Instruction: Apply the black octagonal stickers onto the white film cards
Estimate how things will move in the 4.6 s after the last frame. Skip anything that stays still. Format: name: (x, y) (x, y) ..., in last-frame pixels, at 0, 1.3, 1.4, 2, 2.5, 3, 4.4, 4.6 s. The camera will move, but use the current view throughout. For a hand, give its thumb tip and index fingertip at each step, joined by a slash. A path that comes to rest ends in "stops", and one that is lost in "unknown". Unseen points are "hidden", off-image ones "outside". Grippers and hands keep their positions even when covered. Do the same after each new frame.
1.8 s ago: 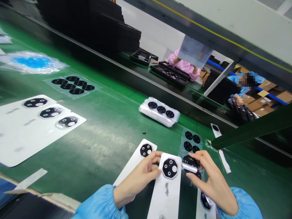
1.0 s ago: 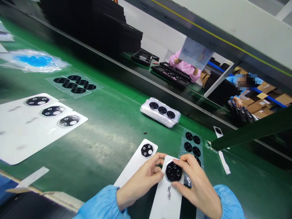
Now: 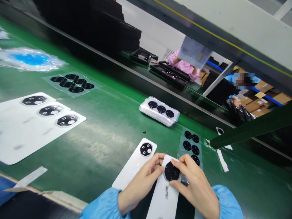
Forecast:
left hand: (167, 167)/(170, 160) (171, 166)/(170, 156) (171, 167)/(170, 156) (171, 170)/(170, 156) (170, 166)/(169, 154) (169, 163)/(169, 153) (176, 177)/(171, 168) (175, 176)/(170, 167)
right hand: (176, 179)/(170, 165) (171, 177)/(170, 165) (172, 178)/(171, 164) (171, 182)/(172, 167) (181, 165)/(179, 153) (177, 172)/(179, 175) (178, 166)/(177, 172) (173, 174)/(176, 170)

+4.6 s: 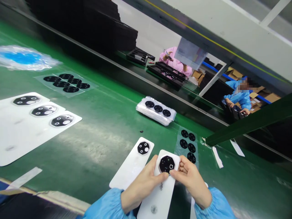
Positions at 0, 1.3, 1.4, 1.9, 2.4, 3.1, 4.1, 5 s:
white film card with camera cutout: (160, 189) (160, 195) (160, 196) (161, 188) (163, 186) (165, 184) (206, 128) (206, 128)
white film card with camera cutout: (193, 209) (193, 209) (193, 209) (193, 209) (193, 209) (193, 209) (193, 209) outside
black octagonal sticker: (167, 165) (167, 176) (167, 176) (169, 166) (169, 163) (170, 162) (206, 123) (206, 123)
left hand: (171, 172)/(167, 164) (173, 161)/(166, 168) (173, 161)/(166, 167) (174, 164)/(169, 162) (171, 169)/(167, 162) (167, 157)/(165, 164) (177, 211)/(188, 205) outside
right hand: (169, 170)/(172, 167) (169, 163)/(173, 171) (171, 163)/(173, 171) (172, 167)/(175, 166) (173, 162)/(171, 156) (177, 157)/(174, 154) (198, 129)/(199, 128) (191, 176)/(195, 166)

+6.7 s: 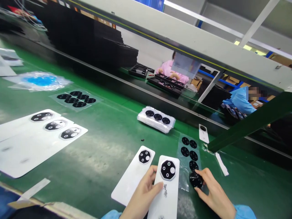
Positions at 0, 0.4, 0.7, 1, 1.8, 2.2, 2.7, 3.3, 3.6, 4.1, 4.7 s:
white film card with camera cutout: (164, 192) (164, 184) (163, 180) (163, 179) (164, 183) (163, 183) (163, 184) (163, 184) (162, 185) (160, 188) (160, 189)
black octagonal sticker: (196, 179) (196, 176) (195, 172) (194, 170) (168, 165) (168, 165) (167, 165) (168, 166) (167, 168) stops
left hand: (167, 181)/(165, 174) (166, 174)/(165, 173) (166, 171)/(164, 171) (166, 171)/(164, 171) (167, 173)/(166, 164) (167, 174)/(167, 164) (167, 174)/(167, 163) (166, 176)/(166, 164) (163, 170)/(166, 164) (163, 168)/(167, 166) (163, 166)/(167, 167)
right hand: (199, 185)/(195, 172) (200, 183)/(195, 170) (197, 179)/(194, 166) (197, 178)/(194, 164) (174, 175)/(170, 162) (173, 174)/(170, 162) (172, 174)/(169, 163) (173, 175)/(168, 164) (171, 177)/(167, 165) stops

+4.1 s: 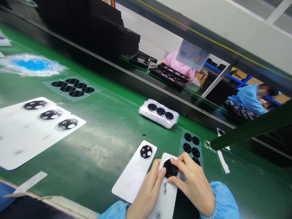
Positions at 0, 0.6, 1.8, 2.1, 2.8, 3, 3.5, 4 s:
left hand: (166, 166)/(170, 164) (167, 165)/(170, 165) (165, 164)/(167, 168) (165, 164)/(169, 166) (165, 165)/(169, 167) (165, 165)/(169, 168) (176, 177)/(171, 166) (174, 176)/(172, 170)
right hand: (172, 176)/(170, 164) (173, 176)/(170, 164) (177, 167)/(176, 156) (177, 168)/(175, 168) (176, 168)/(175, 169) (175, 169)/(177, 171) (174, 171)/(179, 175) (177, 164)/(181, 174)

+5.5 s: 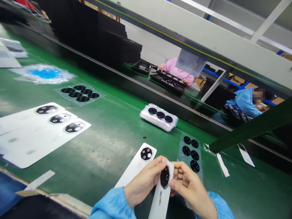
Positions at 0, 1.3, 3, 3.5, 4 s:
white film card with camera cutout: (162, 195) (176, 174) (195, 130) stops
white film card with camera cutout: (136, 168) (136, 168) (136, 168) (136, 168) (145, 171)
black octagonal sticker: (165, 176) (168, 151) (193, 125) stops
small black piece: hidden hidden (151, 199) (151, 193) (154, 162)
left hand: (169, 159)/(167, 169) (167, 156)/(163, 147) unknown
right hand: (168, 181)/(166, 168) (185, 168)/(182, 165) (153, 193)/(154, 198) (154, 193)/(153, 196) (156, 165)/(152, 166)

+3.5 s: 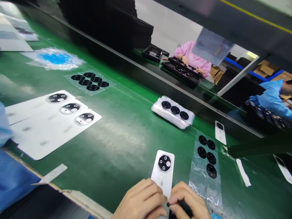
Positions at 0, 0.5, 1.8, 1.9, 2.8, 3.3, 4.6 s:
small black piece: (168, 204) (168, 163) (169, 162) (171, 162) (169, 164) (168, 165) (164, 166)
left hand: (166, 204)/(166, 207) (157, 187)/(163, 179) (157, 184)/(163, 176) (159, 183)/(163, 175) (157, 185)/(164, 175) (159, 183)/(165, 172) (158, 185)/(165, 175)
right hand: (171, 203)/(170, 206) (171, 168)/(167, 168) (173, 164)/(170, 166) (175, 163)/(172, 166) (171, 167)/(170, 164) (172, 166)/(169, 167) (169, 167)/(163, 169)

